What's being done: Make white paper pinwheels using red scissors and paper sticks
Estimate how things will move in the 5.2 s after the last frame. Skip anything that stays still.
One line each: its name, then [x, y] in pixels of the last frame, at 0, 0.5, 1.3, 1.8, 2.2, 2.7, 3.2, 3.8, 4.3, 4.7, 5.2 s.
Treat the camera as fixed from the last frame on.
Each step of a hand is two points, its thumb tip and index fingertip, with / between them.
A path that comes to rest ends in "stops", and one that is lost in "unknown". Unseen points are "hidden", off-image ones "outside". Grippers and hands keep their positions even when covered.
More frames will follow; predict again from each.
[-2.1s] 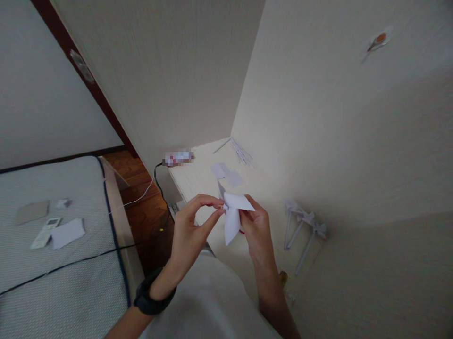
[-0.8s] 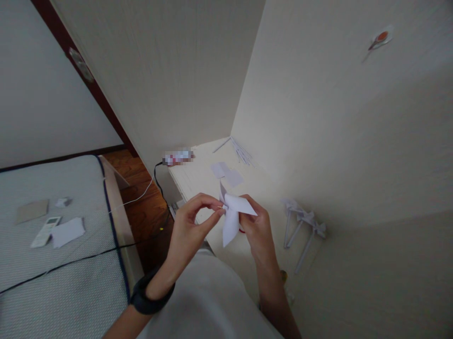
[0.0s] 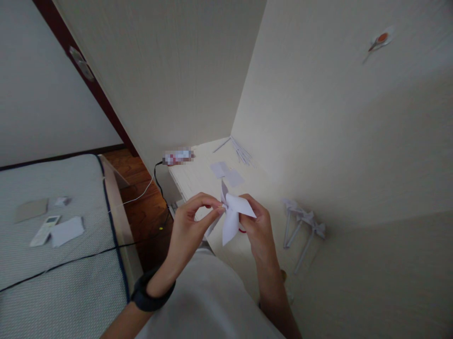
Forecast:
white paper pinwheel on a stick: [230, 209] [231, 209] [232, 212] [236, 207] [239, 204] [238, 202] [238, 203] [235, 204] [240, 212] [241, 235] [245, 248]
left hand: [223, 207]/[222, 209] [226, 211]/[223, 208] [230, 214]/[230, 212] [227, 210]/[231, 207] [223, 214]/[236, 205] [237, 229]/[237, 204] [235, 227]/[237, 205] [235, 222]/[235, 206] [234, 222]/[232, 212] [233, 231]/[237, 224] [232, 232]/[242, 227]
right hand: [231, 209]/[233, 208] [233, 208]/[235, 206] [229, 219]/[230, 196] [234, 213]/[237, 198] [239, 204]/[239, 199] [238, 203]/[240, 202] [237, 206]/[238, 202] [237, 209]/[237, 195] [235, 215]/[237, 203] [243, 231]/[238, 222] [249, 237]/[245, 234]

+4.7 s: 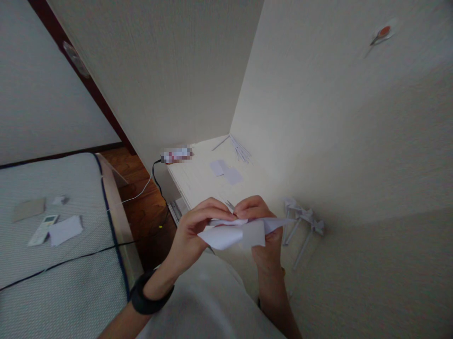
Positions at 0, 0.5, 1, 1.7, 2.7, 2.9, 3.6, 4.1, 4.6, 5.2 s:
white paper pinwheel on a stick: [241, 233] [245, 247] [247, 249] [242, 229] [238, 171] [259, 184] [277, 200] stops
left hand: [233, 229]/[237, 222] [232, 230]/[241, 225] [236, 235]/[244, 229] [231, 228]/[233, 219] [222, 204]/[218, 193] [223, 203]/[218, 194] [226, 206]/[223, 199] [226, 208]/[225, 202] [217, 209]/[216, 205] [213, 200]/[213, 195]
right hand: [243, 229]/[238, 220] [249, 235]/[244, 232] [251, 238]/[243, 237] [255, 256]/[251, 202] [224, 209]/[224, 210] [246, 209]/[247, 206] [270, 216]/[274, 215] [279, 216]/[283, 215] [235, 206]/[236, 203] [212, 213]/[213, 213]

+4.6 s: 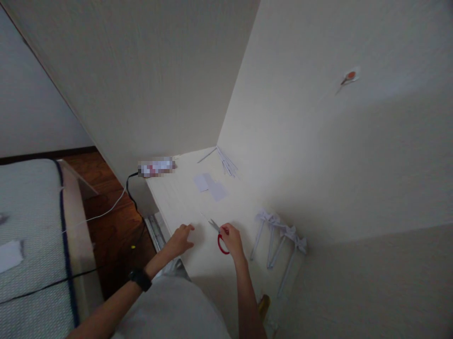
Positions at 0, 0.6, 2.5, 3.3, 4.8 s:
white square paper sheet: [217, 190] [217, 190] [217, 190] [227, 200] [247, 219]
left hand: [198, 232]/[197, 227] [195, 220]/[195, 214] [223, 180]/[225, 176] [225, 187]/[225, 184] [226, 230]/[221, 249]
right hand: [218, 228]/[220, 224] [192, 236]/[194, 236] [191, 245]/[194, 231] [191, 241]/[194, 228] [277, 228]/[275, 245]

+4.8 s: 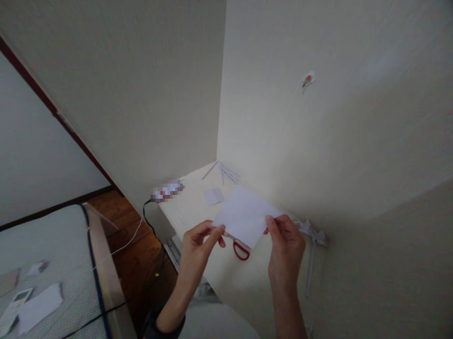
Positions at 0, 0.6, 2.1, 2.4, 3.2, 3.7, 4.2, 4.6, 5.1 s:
white square paper sheet: [245, 216] [252, 217] [229, 242] [227, 239] [215, 239] [213, 234] [221, 233] [227, 229] [227, 232]
left hand: [225, 225]/[224, 241] [228, 228]/[227, 237] [229, 250]/[229, 250] [230, 252]/[232, 262] [215, 252]/[217, 269] [216, 246]/[213, 260] [219, 246]/[219, 252] [228, 248]/[229, 267] [229, 255]/[231, 272]
right hand: [267, 215]/[269, 230] [274, 218]/[277, 229] [249, 229]/[244, 232] [248, 237]/[236, 229] [232, 248]/[211, 246] [238, 242]/[226, 229] [223, 245]/[227, 237] [230, 238]/[232, 244] [230, 240]/[233, 255]

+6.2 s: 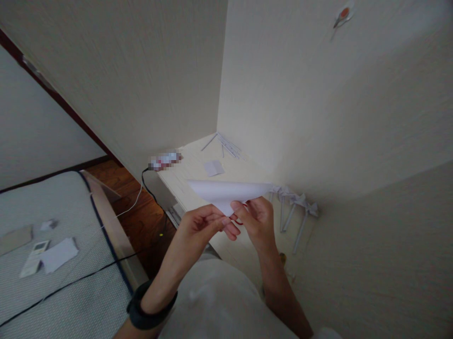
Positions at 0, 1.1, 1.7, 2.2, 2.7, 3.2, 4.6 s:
white square paper sheet: [228, 194] [227, 195] [225, 194] [221, 193] [221, 190] [226, 190] [203, 210]
left hand: [236, 217]/[235, 229] [237, 217]/[236, 228] [230, 211]/[231, 228] [228, 212]/[229, 226] [227, 212]/[227, 225] [227, 211]/[220, 210] [208, 205]/[201, 213]
right hand: [230, 202]/[232, 205] [232, 202]/[234, 211] [228, 205]/[230, 210] [218, 208]/[217, 209] [218, 202]/[223, 207] [221, 201]/[227, 202] [201, 220]/[210, 217]

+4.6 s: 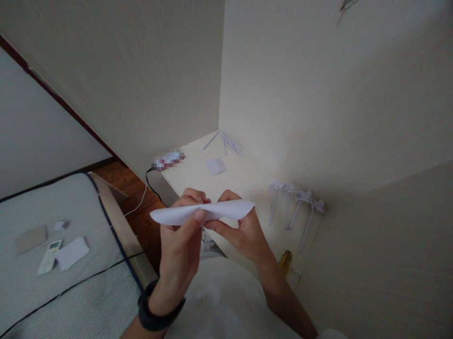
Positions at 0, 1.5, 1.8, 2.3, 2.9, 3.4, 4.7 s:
white square paper sheet: [203, 212] [228, 201] [226, 198] [224, 198] [214, 207] [216, 206] [213, 215]
left hand: [208, 207]/[201, 215] [221, 204]/[216, 209] [218, 202]/[214, 211] [217, 203]/[212, 209] [220, 205]/[214, 199] [210, 200]/[203, 200] [199, 197]/[190, 204]
right hand: [202, 222]/[211, 218] [242, 194]/[247, 205] [240, 195]/[243, 202] [243, 193]/[244, 201] [230, 202]/[236, 214] stops

